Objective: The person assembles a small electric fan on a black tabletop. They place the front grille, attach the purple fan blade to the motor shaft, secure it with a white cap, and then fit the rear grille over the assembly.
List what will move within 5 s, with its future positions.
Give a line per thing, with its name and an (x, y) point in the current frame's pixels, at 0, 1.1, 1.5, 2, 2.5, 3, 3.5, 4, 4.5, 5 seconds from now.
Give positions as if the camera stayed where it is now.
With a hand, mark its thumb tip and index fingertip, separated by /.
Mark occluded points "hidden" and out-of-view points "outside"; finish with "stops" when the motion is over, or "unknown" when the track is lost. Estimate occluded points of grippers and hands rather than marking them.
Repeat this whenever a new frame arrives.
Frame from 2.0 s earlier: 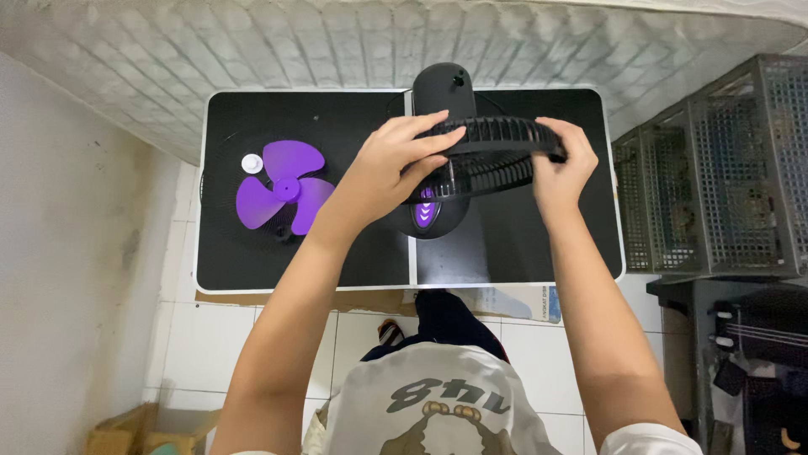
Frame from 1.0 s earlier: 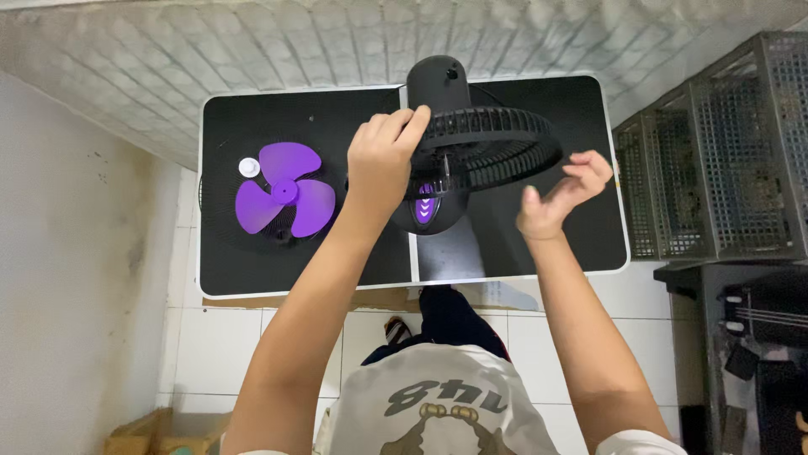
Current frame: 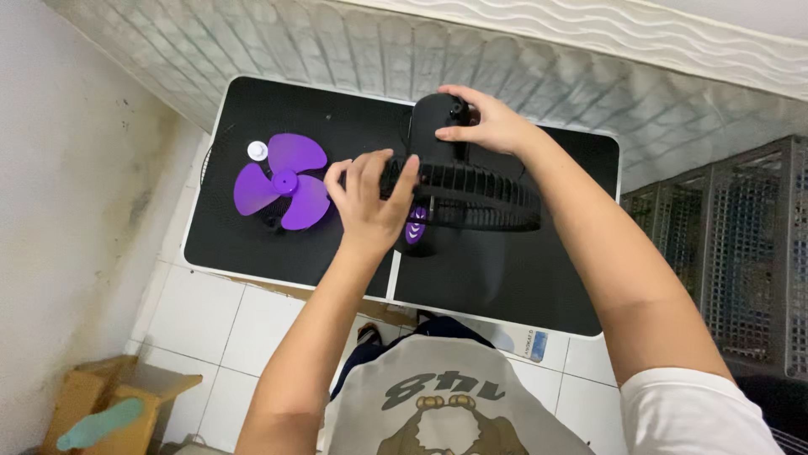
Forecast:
black plastic fan grille: (447, 195) (443, 188) (441, 186) (444, 186) (432, 205) stops
black locking nut: (271, 221) (271, 221) (271, 221) (271, 221) (271, 221) (271, 221) (271, 221) (280, 237) (259, 234) (303, 261)
left hand: (410, 171)/(417, 155) (421, 159)/(404, 152) (423, 157)/(410, 145) (435, 164)/(419, 150) (424, 204)/(392, 192) (294, 276)/(290, 279) (270, 292)/(268, 287) (242, 298)/(242, 292) (248, 273)/(252, 267) (316, 266)/(328, 253)
right hand: (443, 139)/(441, 94) (444, 135)/(447, 91) (446, 135)/(443, 93) (447, 136)/(447, 86) (483, 128)/(487, 77) (503, 251)/(498, 261) (310, 265)/(306, 258) (301, 248)/(289, 238) (278, 249)/(281, 224) (307, 279)/(318, 242)

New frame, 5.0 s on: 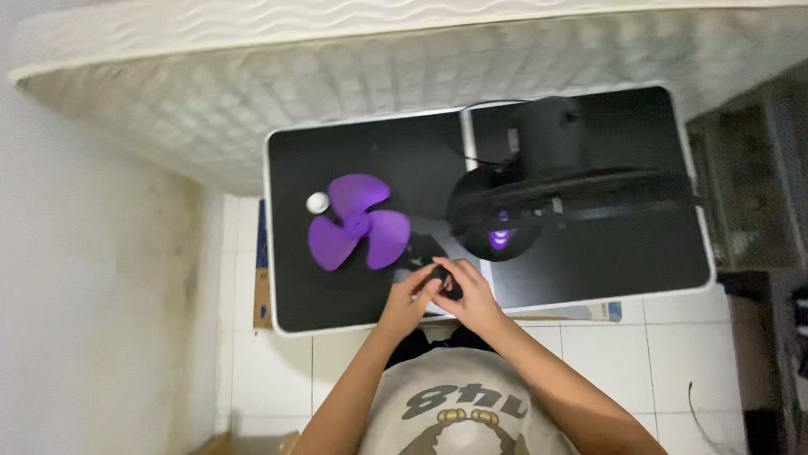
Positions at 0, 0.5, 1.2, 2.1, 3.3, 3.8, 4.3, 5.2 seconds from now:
black locking nut: (441, 278) (567, 230) (554, 217) (545, 211) (545, 203) (549, 198) (544, 191) (531, 188)
left hand: (435, 279)/(438, 263) (550, 289)/(549, 261) (459, 245)/(461, 251) (503, 264)/(488, 260) (531, 192)/(519, 192) (523, 187)/(526, 192) (514, 182)/(515, 188) (507, 181)/(508, 190)
right hand: (433, 294)/(437, 256) (537, 241)/(563, 222) (522, 212)/(541, 203) (550, 190)/(531, 193) (544, 197)/(526, 202) (546, 192)/(543, 190) (546, 184)/(536, 186) (540, 180)/(532, 183)

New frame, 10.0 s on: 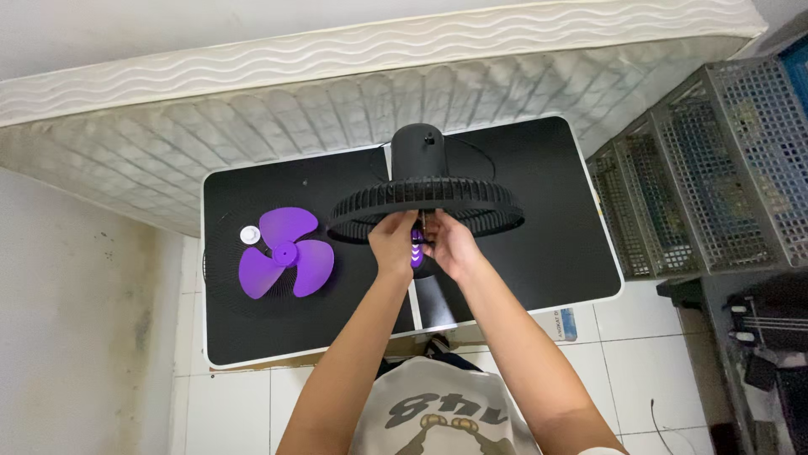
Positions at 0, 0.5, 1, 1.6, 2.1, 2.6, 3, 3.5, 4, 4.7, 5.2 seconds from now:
purple fan blade: (284, 254) (284, 254) (284, 254) (284, 254) (284, 254) (284, 254) (284, 254) (290, 255) (286, 260) (326, 325) (414, 275)
left hand: (413, 210)/(415, 214) (418, 208)/(411, 214) (424, 206)/(415, 211) (428, 205)/(418, 214) (414, 215)/(413, 217) (392, 274)/(393, 273) (290, 300)/(289, 298) (282, 301)/(286, 298) (282, 294)/(288, 291) (312, 328)/(298, 323) (388, 280)/(359, 253)
right hand: (439, 208)/(422, 216) (440, 208)/(414, 213) (439, 206)/(414, 210) (438, 203)/(413, 202) (436, 205)/(411, 211) (456, 230)/(441, 238) (377, 276)/(372, 280) (351, 262)/(360, 253) (351, 270)/(357, 268) (378, 329)/(366, 308) (462, 279)/(457, 266)

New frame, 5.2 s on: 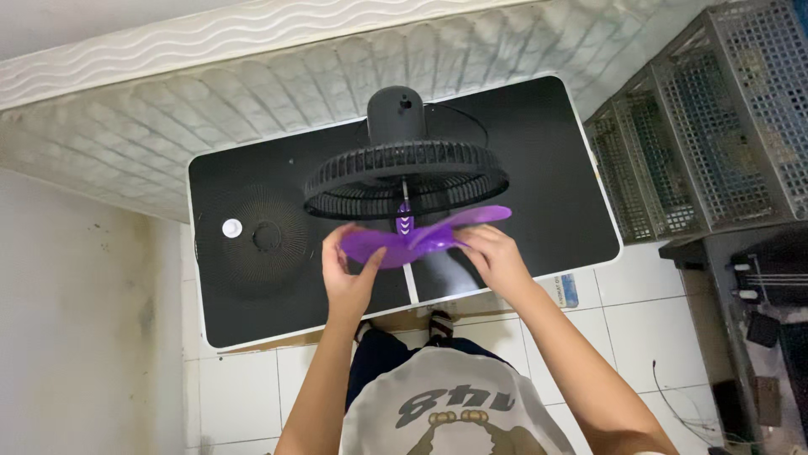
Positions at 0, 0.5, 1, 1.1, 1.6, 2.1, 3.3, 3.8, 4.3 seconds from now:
purple fan blade: (410, 243) (417, 213) (418, 214) (420, 214) (416, 217) (417, 216) (416, 217) (413, 214) (408, 202)
left hand: (384, 252)/(354, 225) (426, 235)/(406, 229) (423, 225)/(400, 213) (414, 224)/(403, 213) (409, 232)/(397, 227) (407, 229)/(402, 229) (436, 228)/(401, 221) (419, 224)/(402, 224) (405, 208)/(397, 215)
right hand: (461, 248)/(456, 235) (454, 219)/(446, 203) (449, 221)/(439, 202) (450, 225)/(441, 207) (446, 223)/(439, 211) (445, 220)/(439, 208) (448, 224)/(443, 211) (511, 179)/(516, 154) (430, 182)/(405, 136)

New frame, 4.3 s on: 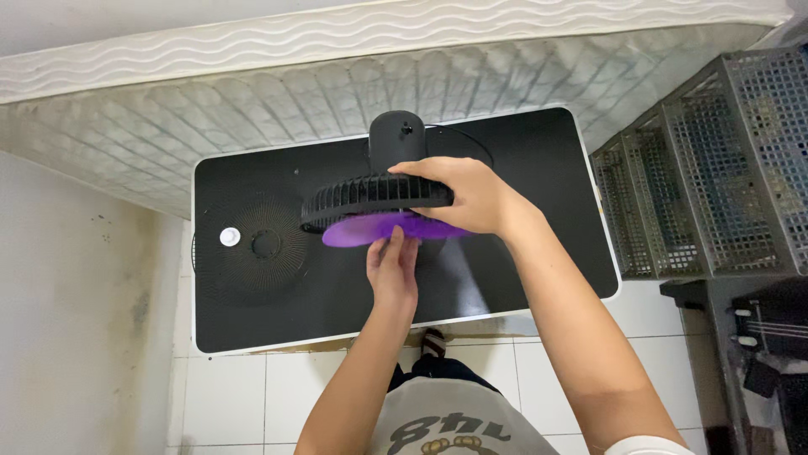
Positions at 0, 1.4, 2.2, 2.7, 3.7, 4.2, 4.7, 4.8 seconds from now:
white blade cap: (230, 236) (230, 236) (230, 236) (234, 246) (307, 281) (410, 256) (413, 243) (414, 246)
left hand: (396, 232)/(388, 237) (337, 273)/(342, 270) (252, 310)/(256, 310) (263, 314)/(259, 308) (287, 273)/(296, 278) (378, 270)/(373, 250) (395, 238)/(393, 218) (395, 239)/(391, 221)
right hand: (415, 214)/(393, 169) (350, 234)/(349, 211) (274, 263)/(265, 251) (251, 250)/(240, 239) (322, 294)/(321, 274) (410, 267)/(417, 262) (412, 258)/(410, 250) (412, 258)/(411, 248)

